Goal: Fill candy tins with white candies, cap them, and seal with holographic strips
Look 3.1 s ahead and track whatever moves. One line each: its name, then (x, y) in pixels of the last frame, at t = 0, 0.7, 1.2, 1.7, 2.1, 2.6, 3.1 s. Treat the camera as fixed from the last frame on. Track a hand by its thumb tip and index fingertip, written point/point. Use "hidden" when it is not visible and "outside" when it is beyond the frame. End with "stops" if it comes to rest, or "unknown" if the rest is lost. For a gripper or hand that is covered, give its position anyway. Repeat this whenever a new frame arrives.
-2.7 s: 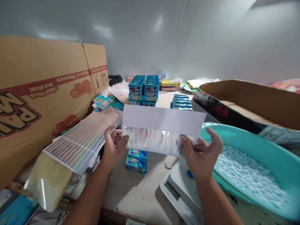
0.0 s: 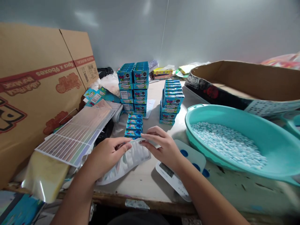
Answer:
holographic sticker sheet: (126, 160) (126, 164) (125, 165) (126, 165) (122, 161) (91, 123) (93, 130)
small holographic sealing strip: hidden hidden hidden hidden hidden (153, 130) (147, 134)
left hand: (131, 144)/(134, 140) (130, 149)/(133, 147) (129, 151)/(134, 147) (129, 148)/(133, 145) (125, 142)/(126, 139) (96, 109)/(95, 107) (146, 136)/(145, 135)
right hand: (142, 142)/(139, 137) (142, 144)/(141, 144) (141, 146)/(135, 142) (141, 145)/(139, 142) (138, 150)/(137, 148) (158, 133)/(156, 137) (161, 130)/(149, 133)

